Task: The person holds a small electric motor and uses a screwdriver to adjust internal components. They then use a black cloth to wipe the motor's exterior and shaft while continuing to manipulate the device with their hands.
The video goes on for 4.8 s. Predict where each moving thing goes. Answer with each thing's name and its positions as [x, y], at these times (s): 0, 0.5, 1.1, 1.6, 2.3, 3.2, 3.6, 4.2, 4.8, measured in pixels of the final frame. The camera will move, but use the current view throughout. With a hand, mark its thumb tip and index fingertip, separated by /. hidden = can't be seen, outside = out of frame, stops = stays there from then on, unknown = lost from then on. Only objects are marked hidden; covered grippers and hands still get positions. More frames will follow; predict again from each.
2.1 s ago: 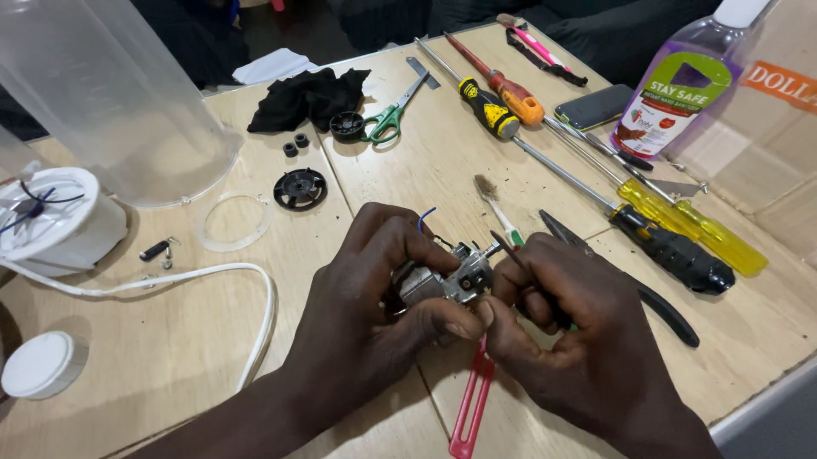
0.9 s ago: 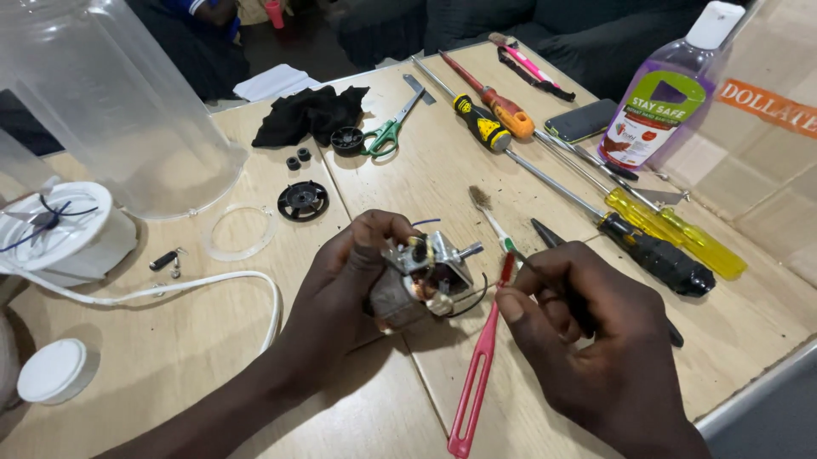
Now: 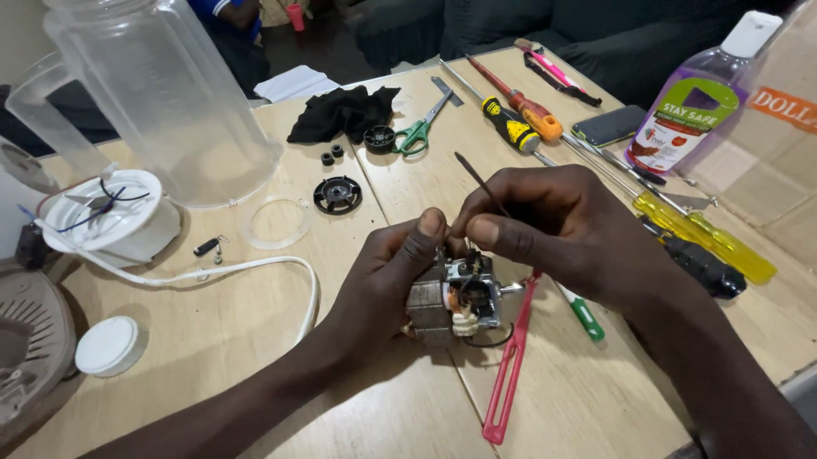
small electric motor: [453, 300] [455, 301] [458, 312] [443, 299] [472, 266] [472, 274] [451, 261] [441, 237] [442, 242]
thin metal screwdriver shaft: [492, 195] [511, 168] [512, 183] [553, 210] [537, 200] [619, 197] [572, 107] [545, 134] [548, 131]
carbon brush with spring: hidden [482, 240] [468, 211] stops
left hand: [441, 214]/[467, 257] [444, 215]/[468, 264] [451, 233]/[474, 274] [422, 202]/[456, 252] [514, 321]/[489, 235] [487, 216]/[487, 262] [444, 204]/[398, 281] [478, 257]/[447, 226] [480, 265]/[452, 223]
right hand: [474, 231]/[455, 232] [486, 202]/[472, 207] [482, 211]/[484, 215] [516, 234]/[498, 235] [529, 216]/[502, 243] [624, 166]/[619, 177] [548, 101]/[566, 91] [509, 145]/[533, 136] [512, 149]/[531, 142]

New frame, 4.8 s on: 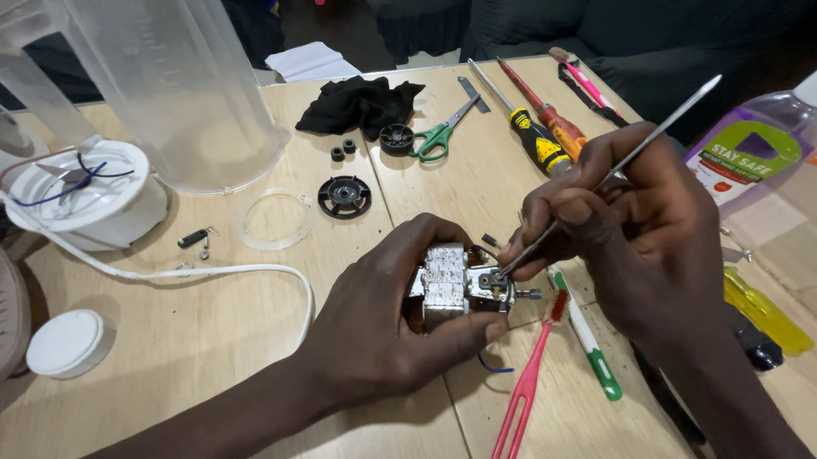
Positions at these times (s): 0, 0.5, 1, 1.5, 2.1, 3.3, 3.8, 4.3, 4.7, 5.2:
small electric motor: [457, 283] [455, 283] [461, 288] [458, 288] [458, 290] [462, 292] [445, 278] [455, 293] [469, 341] [464, 362]
thin metal screwdriver shaft: [606, 179] [588, 162] [611, 171] [582, 351] [538, 385] [592, 294] [545, 246] [520, 221] [527, 248] [499, 244]
carbon brush with spring: [490, 240] [490, 240] [490, 240] [490, 240] [490, 240] [490, 240] [490, 240] [490, 240] [490, 238] [375, 227]
carbon brush with spring: hidden hidden hidden hidden hidden hidden [501, 189] [506, 256] hidden hidden
left hand: [500, 323]/[469, 259] [494, 321]/[475, 258] [500, 345]/[477, 260] [490, 357]/[469, 262] [478, 343]/[464, 267] [497, 361]/[466, 270] [482, 340]/[454, 269] [490, 364]/[466, 284] [485, 420]/[484, 310] [460, 431]/[478, 314]
right hand: [561, 195]/[581, 186] [534, 189]/[547, 191] [581, 178]/[584, 177] [511, 323]/[493, 294] [497, 329]/[509, 313] [523, 266]/[517, 244] [523, 171]/[524, 173] [511, 239]/[509, 230] [498, 253]/[503, 241] [488, 271]/[489, 252]

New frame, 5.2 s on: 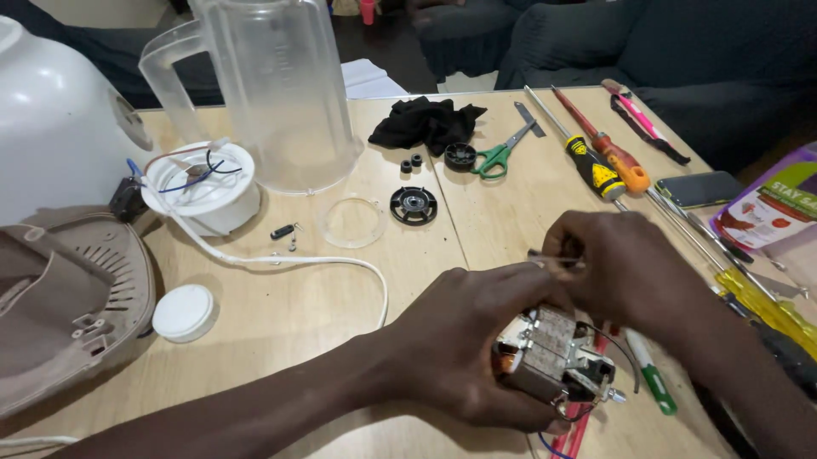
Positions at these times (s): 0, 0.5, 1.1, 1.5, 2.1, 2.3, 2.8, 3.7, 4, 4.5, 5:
small electric motor: [555, 357] [544, 361] [555, 321] [540, 292] [539, 284] [546, 288] [556, 292] [556, 296] [545, 296] [541, 299] [547, 306]
thin metal screwdriver shaft: [562, 260] [361, 195] [569, 189] [619, 284] hidden hidden hidden hidden hidden hidden hidden
carbon brush with spring: [448, 235] [341, 215] [362, 219] stops
left hand: [553, 415]/[567, 316] [540, 426]/[555, 323] [568, 372]/[555, 290] [579, 350]/[539, 275] [570, 313]/[542, 247] [556, 313]/[544, 255] [541, 319]/[538, 291] [538, 318]/[534, 312] [510, 323]/[509, 329] [519, 338]/[508, 339] [585, 422]/[518, 323]
right hand: [549, 284]/[551, 267] [365, 210]/[356, 209] [533, 193]/[536, 194] [580, 235]/[575, 241] [576, 262]/[556, 255] [579, 261]/[558, 263] [581, 266]/[561, 266] [571, 268]/[553, 264] [564, 265]/[551, 268] stops

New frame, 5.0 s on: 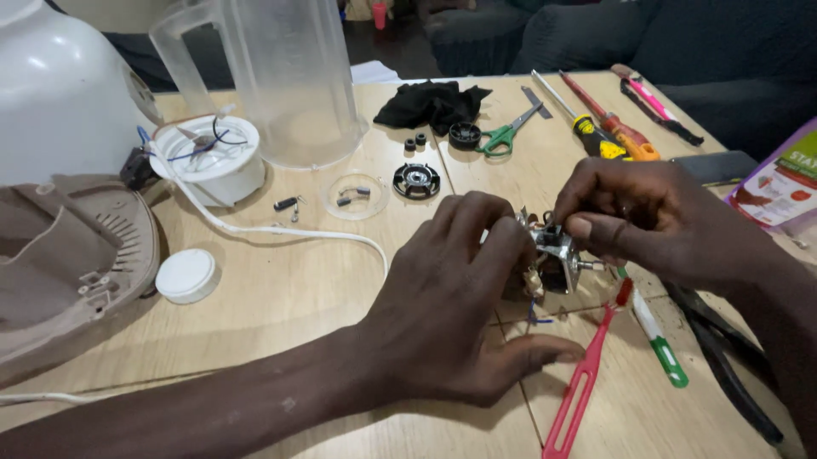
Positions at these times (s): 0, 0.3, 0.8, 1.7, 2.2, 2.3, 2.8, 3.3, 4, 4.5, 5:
small electric motor: [546, 258] [545, 256] [545, 254] [524, 228] [519, 234] [517, 236] [522, 234] [521, 236] [524, 245] [521, 244] [525, 253]
thin metal screwdriver shaft: hidden hidden hidden hidden hidden hidden hidden [668, 249] [661, 268] [656, 282] [669, 307]
left hand: [582, 357]/[514, 267] [571, 321]/[513, 265] [521, 320]/[535, 249] [535, 260]/[498, 219] [519, 267]/[490, 218] [512, 265]/[488, 219] [513, 267]/[489, 217] [515, 268]/[486, 222] [517, 254]/[491, 227] [512, 250]/[490, 228] [517, 258]/[494, 231]
right hand: [570, 220]/[560, 231] [568, 220]/[560, 230] [565, 220]/[556, 232] [570, 241]/[570, 235] [603, 223]/[592, 223] [606, 232]/[592, 228] [602, 254]/[588, 237] [577, 246]/[578, 233] [596, 222]/[586, 214] [589, 234]/[578, 230] [583, 257]/[576, 239]

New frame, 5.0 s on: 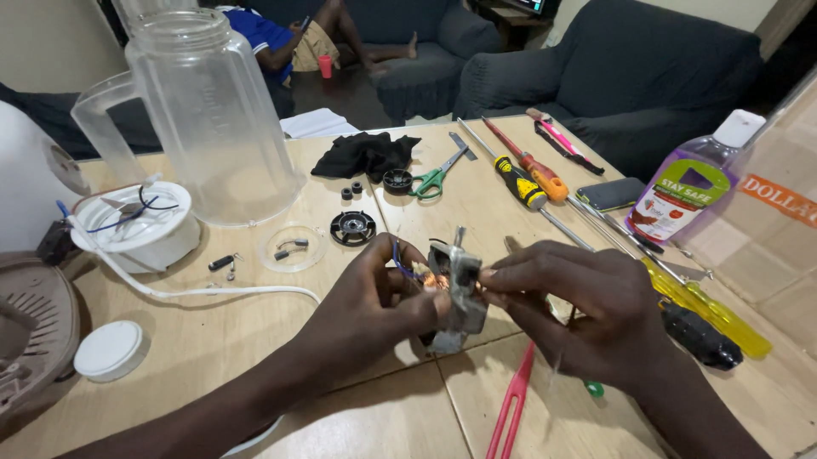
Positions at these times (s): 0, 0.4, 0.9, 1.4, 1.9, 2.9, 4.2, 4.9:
small electric motor: [452, 293] [470, 319] [481, 332] [487, 327] [479, 323] [472, 332] [472, 332] [474, 341]
thin metal screwdriver shaft: [564, 334] [613, 428] [658, 448] [616, 377] [584, 324] [582, 360] [596, 385] [717, 441]
left hand: [443, 300]/[424, 275] [459, 369]/[447, 297] [473, 383]/[471, 303] [486, 379]/[476, 298] [483, 374]/[461, 301] [464, 328]/[469, 310] [466, 302]/[470, 318] [484, 342]/[466, 322]
right hand: [493, 295]/[486, 281] [539, 365]/[527, 348] [616, 345]/[577, 374] [638, 334]/[604, 282] [592, 340]/[572, 299] [584, 362]/[572, 338] [561, 364]/[539, 344] [663, 409]/[638, 321]

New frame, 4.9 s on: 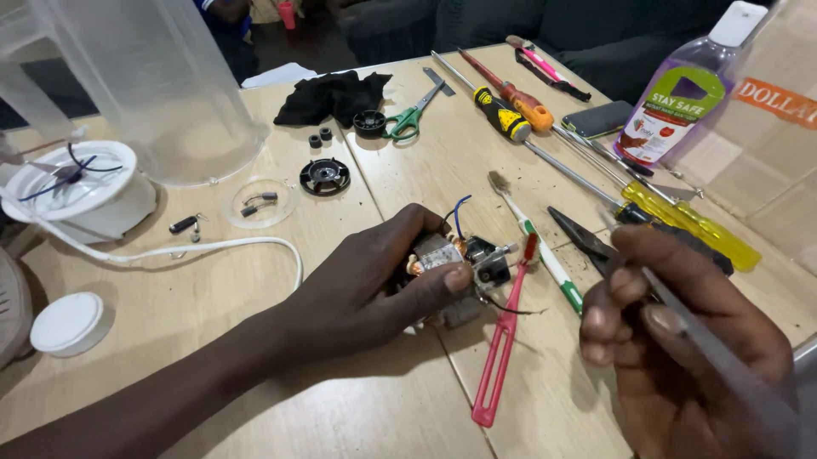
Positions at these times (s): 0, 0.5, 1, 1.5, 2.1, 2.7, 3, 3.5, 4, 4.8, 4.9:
thin metal screwdriver shaft: [709, 344] [675, 333] [640, 322] [615, 339] [656, 329] [643, 345] [555, 349] [545, 354] [554, 355] [539, 349] [539, 350]
left hand: [462, 272]/[446, 257] [456, 261]/[445, 269] [462, 279]/[449, 261] [468, 314]/[440, 253] [470, 307]/[447, 255] [462, 279]/[444, 262] stops
right hand: [653, 319]/[626, 234] [523, 274]/[537, 266] [537, 303]/[552, 292] [510, 283]/[542, 302] [524, 287]/[547, 289] [528, 310]/[588, 318] [505, 326]/[556, 372] [490, 321]/[545, 373] [520, 346]/[511, 320] [489, 314]/[516, 377] [495, 315]/[511, 376]

